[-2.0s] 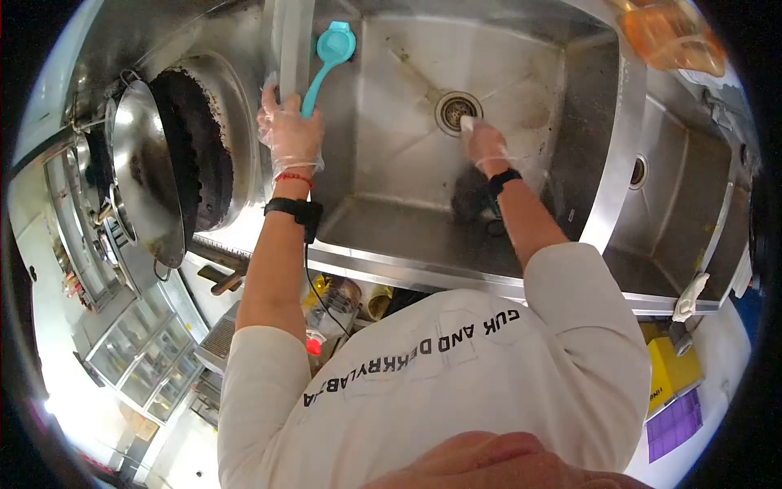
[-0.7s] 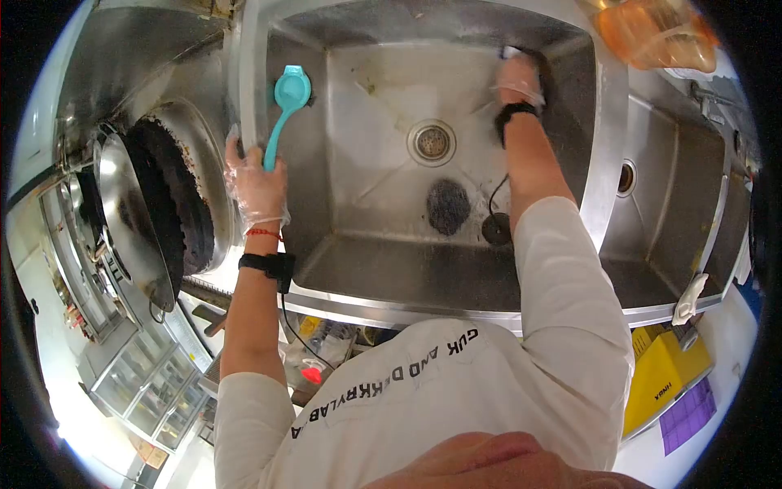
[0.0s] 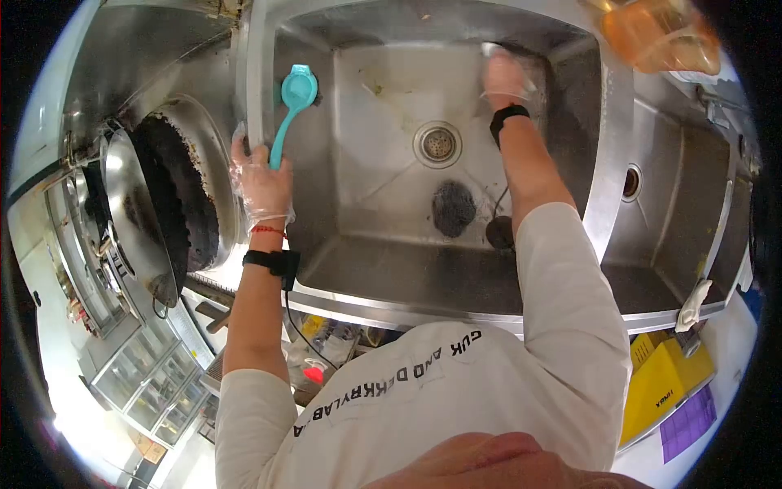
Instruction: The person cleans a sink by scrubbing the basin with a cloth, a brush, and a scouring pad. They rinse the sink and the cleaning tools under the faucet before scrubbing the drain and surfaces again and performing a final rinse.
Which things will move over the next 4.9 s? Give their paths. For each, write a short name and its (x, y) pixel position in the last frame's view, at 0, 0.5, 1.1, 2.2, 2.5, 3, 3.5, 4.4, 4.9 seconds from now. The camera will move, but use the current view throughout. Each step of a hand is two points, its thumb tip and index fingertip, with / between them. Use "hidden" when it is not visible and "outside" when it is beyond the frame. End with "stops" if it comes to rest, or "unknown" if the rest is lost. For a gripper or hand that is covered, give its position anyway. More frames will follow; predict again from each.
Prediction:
white scrub brush with blue bristles: (495, 56) (495, 58) (538, 75) (538, 66) (519, 86) (534, 64) (521, 166) (463, 166) (470, 109)
right hand: (493, 61)/(497, 57) (493, 63)/(495, 60) (528, 65)/(532, 64) (525, 66)/(533, 67) (514, 87)/(516, 88) (527, 65)/(531, 66) (515, 166)/(525, 172) (464, 172)/(472, 167) (462, 116)/(472, 113)

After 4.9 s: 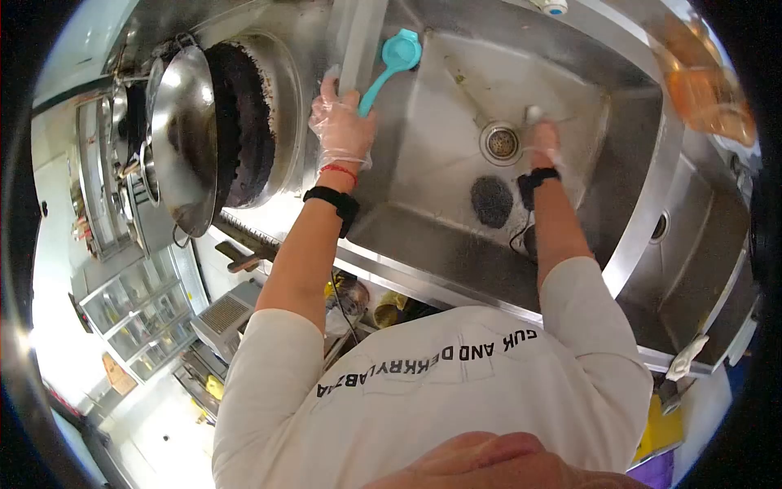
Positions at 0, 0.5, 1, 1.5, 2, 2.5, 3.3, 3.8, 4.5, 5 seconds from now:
teal long-handled dish brush: (387, 72) (383, 73) (379, 72) (380, 72) (382, 72) (383, 72) (382, 74) (392, 141) (458, 263) (469, 265)
white scrub brush with blue bristles: (536, 120) (552, 89) (507, 61) (489, 49) (470, 110) (536, 68) (516, 137) (583, 243) (610, 347) (642, 324)
left hand: (369, 111)/(356, 100) (369, 113)/(358, 98) (366, 115)/(354, 101) (366, 113)/(355, 100) (369, 115)/(356, 99) (368, 112)/(356, 96) (368, 112)/(354, 101) (389, 184)/(365, 174) (441, 289)/(426, 272) (451, 293)/(435, 276)
right hand: (529, 124)/(538, 124) (548, 94)/(561, 90) (506, 67)/(510, 63) (489, 52)/(493, 47) (474, 115)/(471, 106) (530, 74)/(536, 73) (516, 144)/(519, 133) (626, 230)/(605, 224) (635, 353)/(630, 353) (659, 330)/(661, 319)

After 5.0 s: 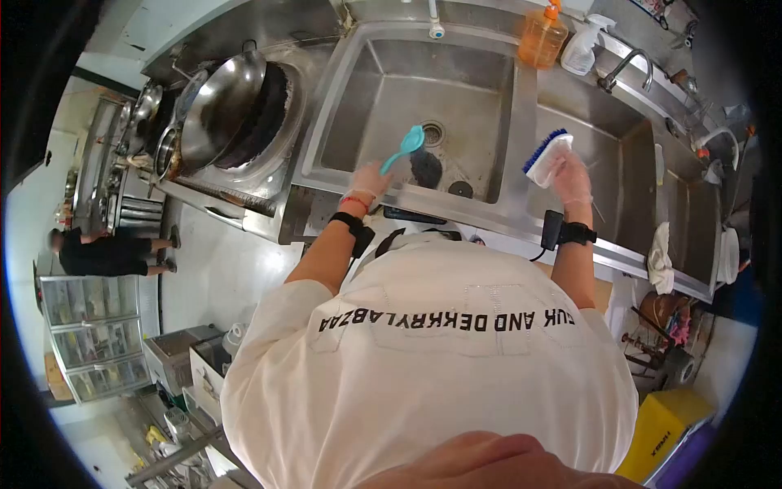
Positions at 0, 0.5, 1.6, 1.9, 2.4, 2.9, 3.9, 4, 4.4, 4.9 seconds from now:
teal long-handled dish brush: (402, 150) (474, 142) (420, 152) (418, 149) (418, 145) (512, 113) (507, 135) (502, 139) (432, 154) (345, 126)
white scrub brush with blue bristles: (547, 158) (542, 156) (521, 117) (514, 133) (526, 86) (554, 165) (533, 125) (524, 126) (517, 122) (465, 137)
left hand: (392, 175)/(381, 170) (466, 163)/(457, 158) (409, 171)/(402, 165) (407, 169)/(401, 162) (414, 167)/(403, 162) (515, 139)/(503, 141) (513, 163)/(501, 161) (506, 164)/(494, 164) (439, 178)/(429, 178) (347, 145)/(337, 143)
right hand: (562, 151)/(560, 147) (546, 150)/(541, 146) (520, 129)/(531, 119) (512, 143)/(524, 130) (527, 94)/(534, 86) (557, 153)/(559, 161) (540, 130)/(538, 123) (526, 126)/(522, 119) (516, 118)/(520, 116) (468, 128)/(470, 132)

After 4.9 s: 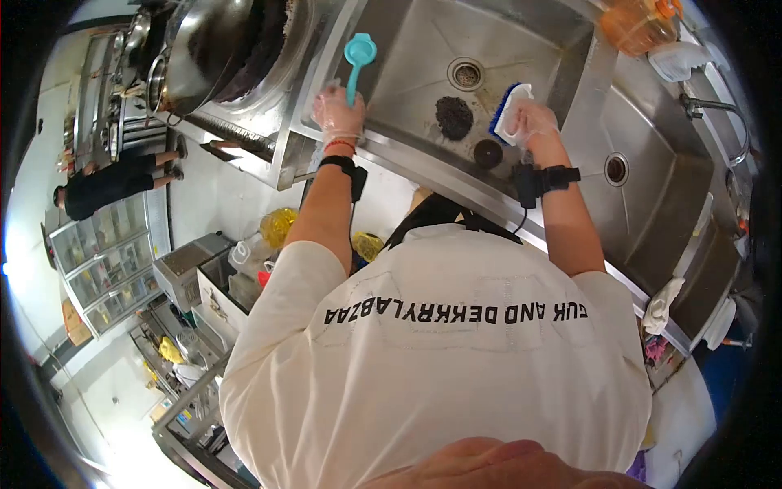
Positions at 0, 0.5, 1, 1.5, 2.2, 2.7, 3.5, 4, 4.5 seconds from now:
teal long-handled dish brush: (356, 70) (360, 40) (364, 36) (368, 26) stops
white scrub brush with blue bristles: (511, 112) (524, 108) (497, 97) (514, 92) (501, 68) (503, 61) (509, 48) (538, 78) (553, 51)
left hand: (357, 96)/(344, 91) (344, 63)/(334, 53) (348, 56)/(335, 49) (353, 45)/(337, 39) (352, 49)/(337, 38) (353, 40)/(338, 37) (352, 45)/(337, 40) (356, 39)/(340, 37) (356, 40)/(341, 38)
right hand: (517, 102)/(519, 108) (514, 111)/(519, 116) (488, 98)/(494, 107) (507, 94)/(518, 96) (494, 67)/(505, 70) (496, 64)/(507, 64) (497, 52)/(507, 51) (523, 76)/(538, 84) (539, 44)/(553, 55)

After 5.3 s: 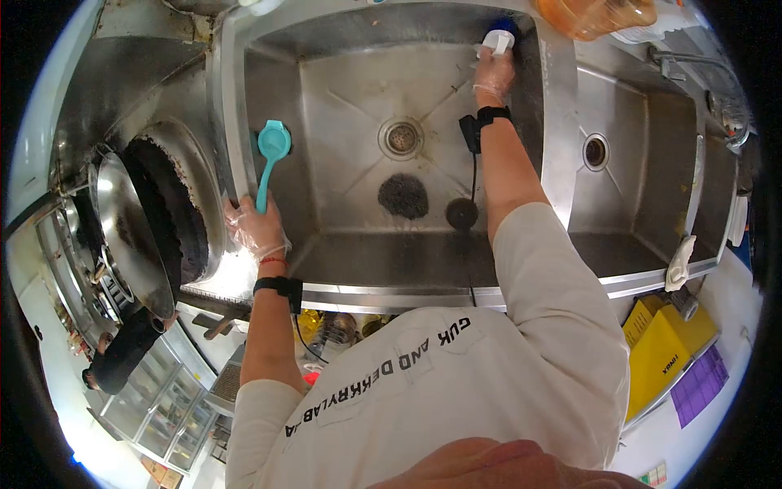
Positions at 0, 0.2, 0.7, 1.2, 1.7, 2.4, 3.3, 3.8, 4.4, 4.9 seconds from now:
white scrub brush with blue bristles: (499, 40) (500, 43) (485, 56) (504, 46) (491, 58) (513, 30) (501, 34) (458, 40) (495, 19) (478, 22)
right hand: (486, 44)/(500, 47) (487, 51)/(503, 55) (467, 73)/(475, 66) (486, 53)/(504, 60) (474, 62)/(487, 65) (493, 30)/(515, 32) (498, 11)/(506, 11) (453, 24)/(465, 31) (477, 21)/(501, 29) (467, 21)/(480, 24)

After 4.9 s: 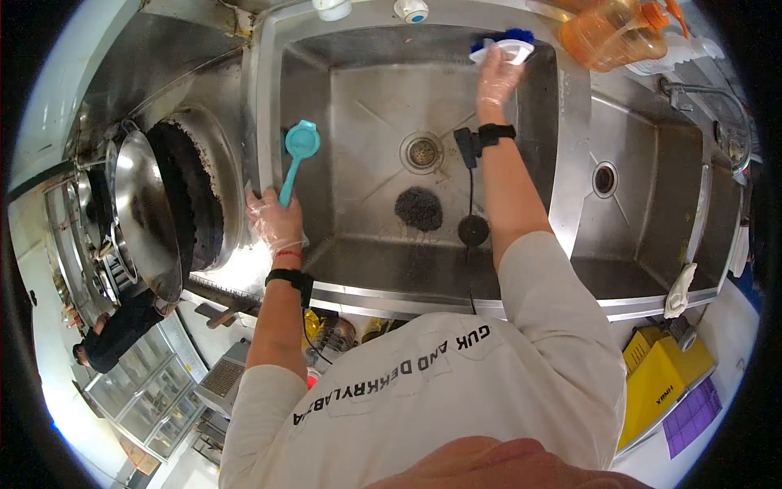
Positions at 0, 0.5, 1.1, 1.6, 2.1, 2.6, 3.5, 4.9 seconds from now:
white scrub brush with blue bristles: (503, 48) (509, 67) (496, 66) (492, 71) (494, 70) (462, 59) (419, 47) (380, 49)
right hand: (493, 47)/(505, 50) (509, 59)/(509, 66) (509, 59)/(499, 64) (489, 65)/(479, 66) (512, 67)/(498, 63) (481, 55)/(463, 51) (437, 40)/(424, 40) (394, 41)/(381, 53)

